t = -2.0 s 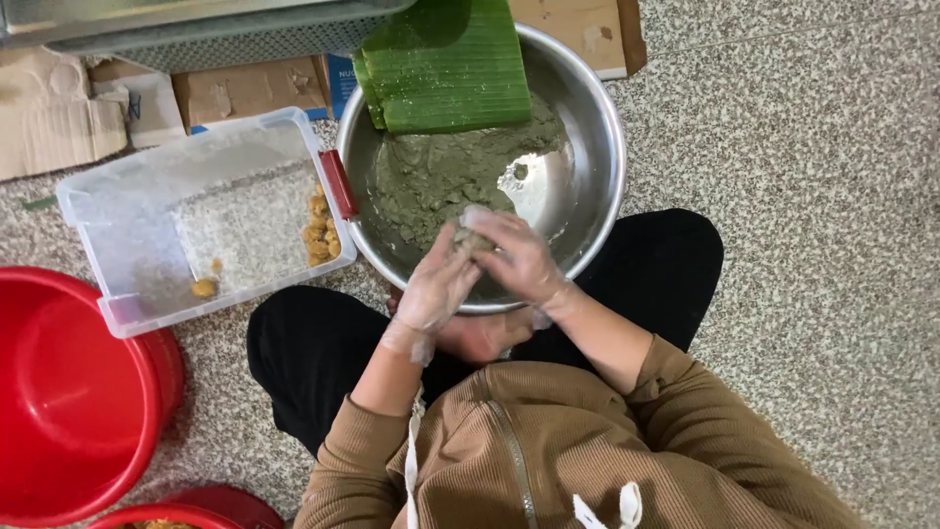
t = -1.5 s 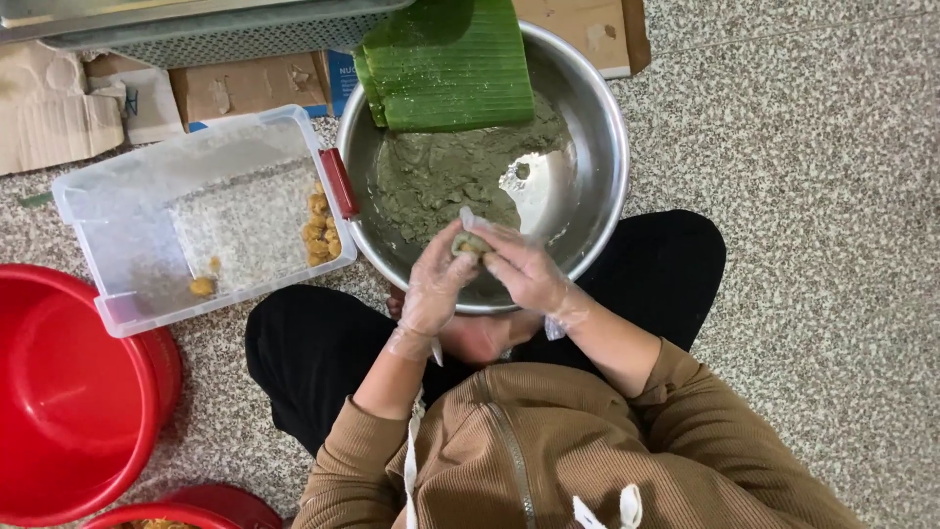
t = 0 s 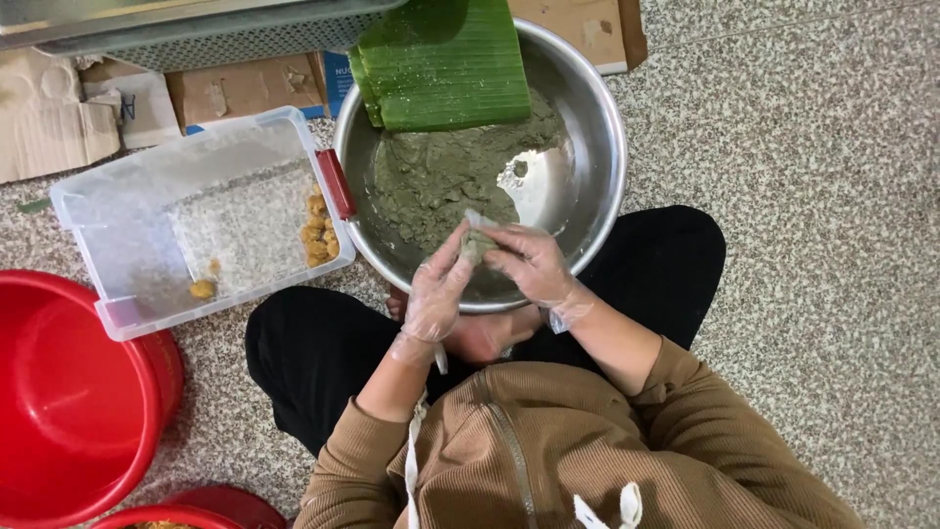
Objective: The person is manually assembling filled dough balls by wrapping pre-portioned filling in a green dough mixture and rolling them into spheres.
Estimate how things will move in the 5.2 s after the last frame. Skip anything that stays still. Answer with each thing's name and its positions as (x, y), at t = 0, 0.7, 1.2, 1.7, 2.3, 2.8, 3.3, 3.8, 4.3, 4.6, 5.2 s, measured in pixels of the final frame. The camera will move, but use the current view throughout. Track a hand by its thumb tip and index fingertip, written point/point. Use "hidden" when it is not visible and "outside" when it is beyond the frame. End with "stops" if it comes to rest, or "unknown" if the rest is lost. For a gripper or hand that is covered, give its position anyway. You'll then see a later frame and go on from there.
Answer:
green dough ball: (476, 245) (475, 266) (464, 259) (469, 252) (467, 240) (472, 245) (477, 259) (477, 274) (479, 267) stops
left hand: (477, 256)/(473, 221) (490, 270)/(482, 245) (440, 243)/(461, 235) (446, 238)/(462, 232) (431, 234)/(456, 228) (472, 259)/(471, 220) (480, 269)/(479, 244) (471, 271)/(469, 255) (480, 283)/(479, 254) (476, 280)/(482, 253) (482, 280)/(478, 245)
right hand: (477, 259)/(473, 236) (475, 259)/(475, 243) (459, 282)/(455, 226) (456, 282)/(448, 239) (467, 251)/(466, 224) (480, 258)/(472, 237) (481, 257)/(474, 244) (472, 286)/(457, 256) (489, 270)/(481, 249) (481, 282)/(478, 252) (479, 275)/(474, 245)

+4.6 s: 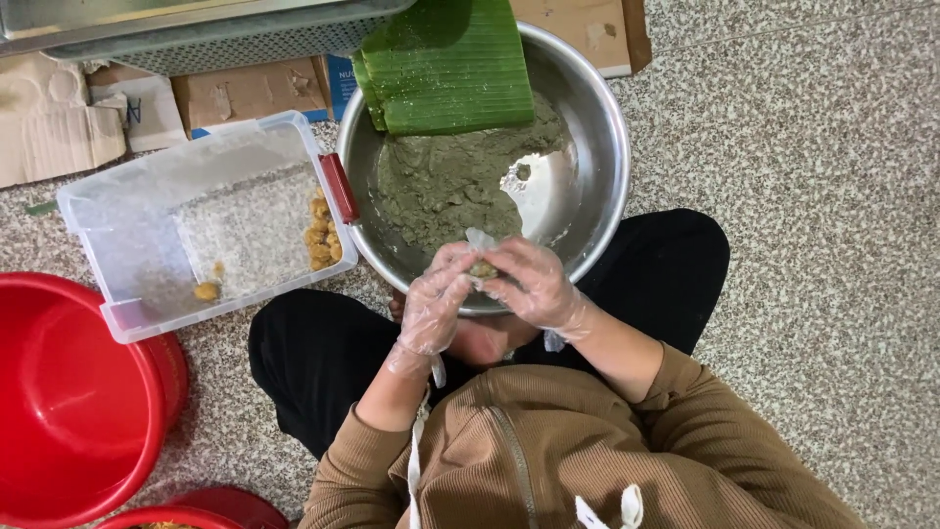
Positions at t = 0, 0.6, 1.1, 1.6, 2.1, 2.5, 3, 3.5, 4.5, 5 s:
green dough ball: (482, 270) (481, 264) (479, 263) (469, 265) (459, 270) (457, 272) hidden hidden (406, 215) hidden
left hand: (476, 282)/(481, 254) (482, 282)/(478, 247) (476, 268)/(477, 232) (467, 268)/(471, 243) (457, 262)/(471, 241) (457, 254)/(470, 261) (431, 244)/(440, 238) (398, 273)/(434, 212) (382, 193)/(400, 188) outside/(181, 25)
right hand: (481, 284)/(478, 254) (479, 277)/(474, 247) (471, 281)/(478, 243) (476, 270)/(473, 261) (466, 281)/(460, 264) (493, 243)/(477, 233) (396, 279)/(419, 185) (385, 302)/(378, 214) (522, 191)/(494, 191) (519, 203)/(506, 177)

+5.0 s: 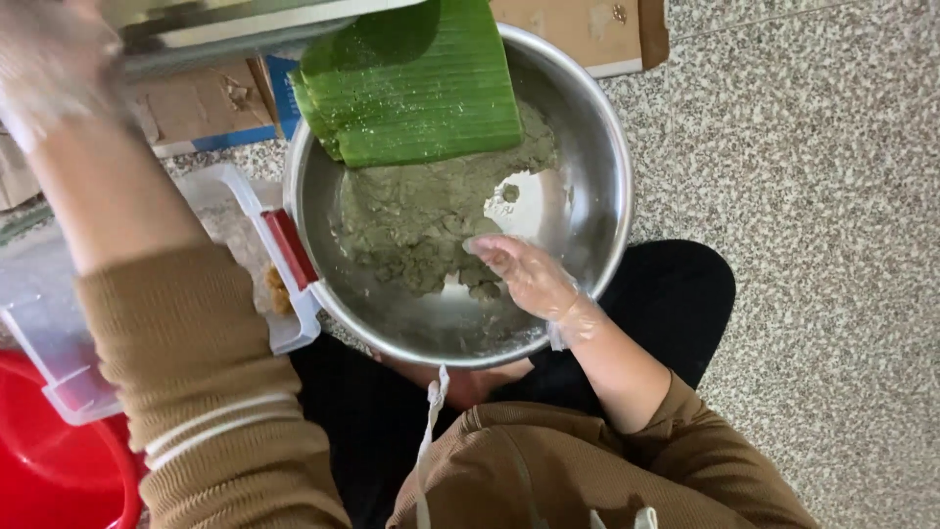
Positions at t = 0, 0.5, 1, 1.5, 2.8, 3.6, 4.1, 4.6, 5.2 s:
green dough ball: hidden hidden hidden hidden hidden (443, 326) (424, 335) (444, 301) (447, 320)
left hand: (77, 17)/(79, 50) outside (396, 342)/(395, 309) (417, 320)/(419, 300) (379, 294)/(433, 278) (428, 323)/(445, 288) (354, 309)/(432, 282) (466, 326)/(454, 299) (447, 302)/(451, 300)
right hand: (503, 269)/(488, 240) (458, 284)/(458, 270) (469, 287)/(470, 274) (465, 271)/(467, 263) (379, 402)/(397, 290) (426, 330)/(430, 248) (416, 338)/(426, 327) (334, 305)/(338, 256) (297, 273)/(298, 271)

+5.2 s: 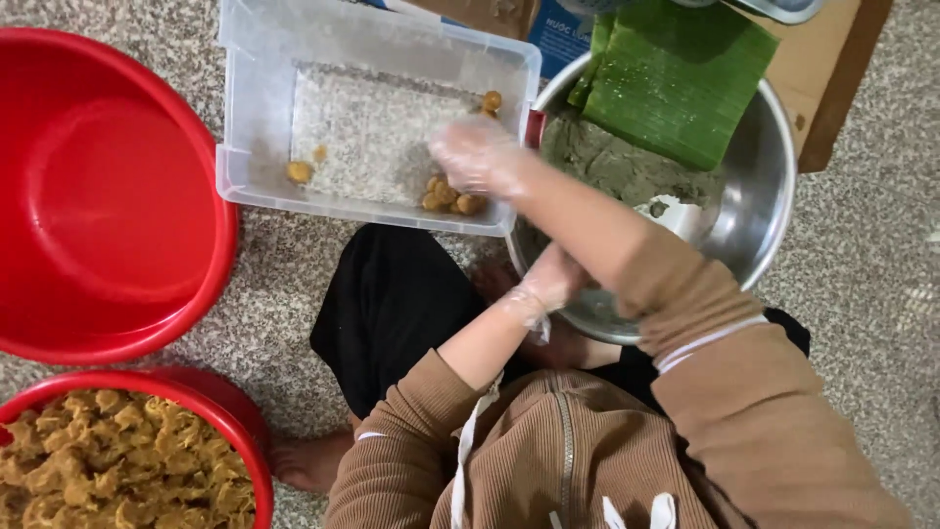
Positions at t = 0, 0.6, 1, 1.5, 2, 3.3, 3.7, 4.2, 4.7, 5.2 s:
green dough ball: (589, 263) (605, 278) (609, 281) (621, 272) (612, 277) (608, 287) (599, 295) (586, 279) (603, 284) (597, 288)
left hand: (585, 251)/(577, 254) (612, 284)/(604, 251) (605, 282)/(613, 254) (603, 293)/(606, 248) (617, 272)/(613, 239) (611, 305)/(637, 263) (597, 302)/(612, 263) (580, 253)/(605, 250) (575, 256)/(594, 282) (581, 297)/(593, 266)
right hand: (458, 167)/(461, 166) (604, 287)/(622, 272) (604, 297)/(617, 258) (622, 277)/(627, 256) (586, 299)/(634, 245) (602, 289)/(608, 270) (608, 287)/(615, 274) (620, 285)/(631, 252) (600, 294)/(609, 262) (602, 296)/(606, 273)

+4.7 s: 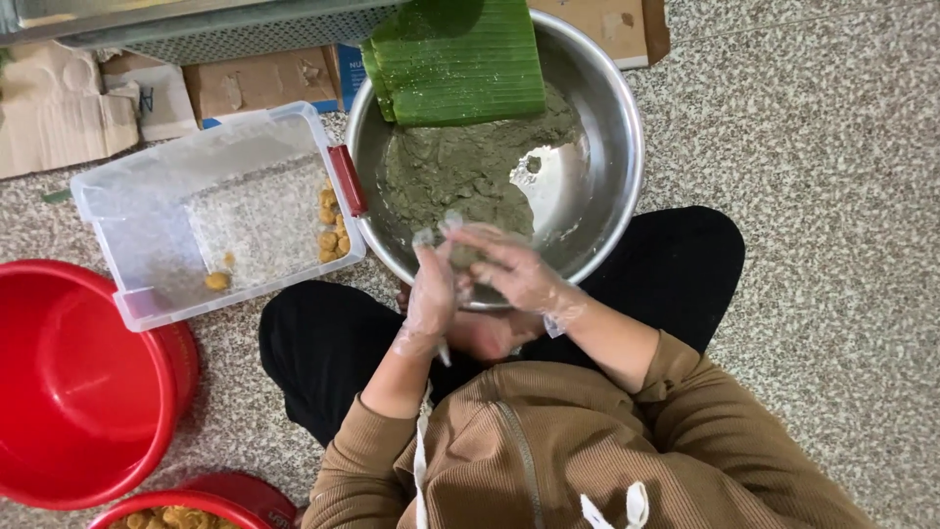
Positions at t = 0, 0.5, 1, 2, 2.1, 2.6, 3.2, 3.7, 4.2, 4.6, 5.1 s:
left hand: (428, 244)/(472, 256) (466, 274)/(467, 242) (459, 249)/(475, 263) (453, 250)/(469, 219) (452, 247)/(463, 220) (460, 245)/(464, 228) (463, 242)/(472, 207) (419, 253)/(444, 203) (461, 256)/(492, 227) (440, 239)/(486, 229) (451, 243)/(497, 264)
right hand: (456, 268)/(447, 237) (461, 268)/(451, 247) (458, 266)/(447, 234) (451, 259)/(457, 224) (453, 260)/(454, 226) (460, 257)/(456, 240) (446, 255)/(442, 190) (390, 303)/(371, 234) (414, 287)/(413, 181) (475, 274)/(468, 238) (485, 264)/(467, 242)

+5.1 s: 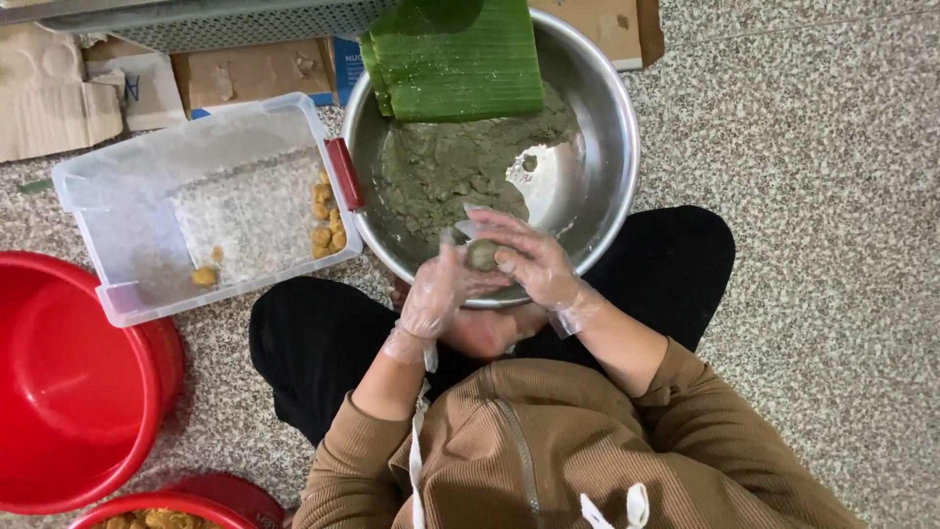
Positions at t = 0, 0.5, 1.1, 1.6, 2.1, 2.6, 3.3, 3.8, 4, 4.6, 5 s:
green dough ball: (483, 256) (486, 256) (483, 252) (483, 256) (488, 260) (479, 263) (449, 249) (426, 238) (358, 220) (425, 227) (416, 264)
left hand: (453, 237)/(499, 259) (473, 260)/(471, 223) (471, 262)/(469, 226) (468, 260)/(465, 241) (487, 263)/(482, 240) (471, 254)/(472, 242) (423, 293)/(424, 219) (402, 215)/(428, 197) (336, 187)/(356, 184) (383, 207)/(420, 187) (369, 241)/(430, 227)
right hand: (489, 258)/(471, 235) (468, 284)/(467, 224) (474, 268)/(468, 222) (475, 275)/(475, 242) (488, 263)/(493, 243) (505, 232)/(502, 239) (440, 253)/(451, 168) (495, 209)/(493, 165) (501, 209)/(494, 185) (459, 240)/(463, 244) (484, 243)/(462, 212)

